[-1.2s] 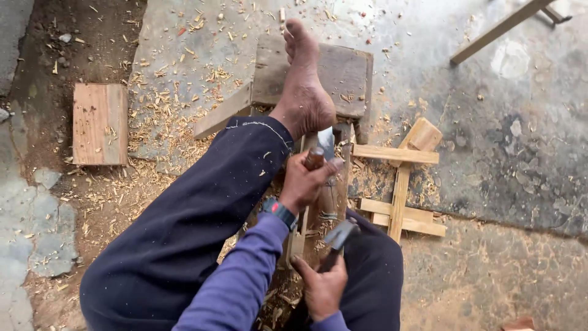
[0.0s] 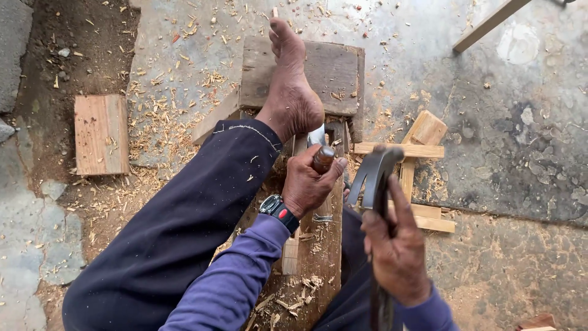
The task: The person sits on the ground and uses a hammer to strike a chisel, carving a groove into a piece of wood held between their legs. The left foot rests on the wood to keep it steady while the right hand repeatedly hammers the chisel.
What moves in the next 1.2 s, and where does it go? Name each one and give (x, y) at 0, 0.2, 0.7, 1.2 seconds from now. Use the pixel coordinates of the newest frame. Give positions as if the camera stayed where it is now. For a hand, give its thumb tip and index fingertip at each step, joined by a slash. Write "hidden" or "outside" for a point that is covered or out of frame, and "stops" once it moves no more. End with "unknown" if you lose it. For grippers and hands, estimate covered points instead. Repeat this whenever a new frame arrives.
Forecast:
claw hammer with dark handle: (380, 216) (400, 187) (368, 190) (401, 157)
right hand: (371, 218)/(396, 176) (385, 184)/(405, 138) (362, 170)/(363, 127) (366, 138)/(361, 106)

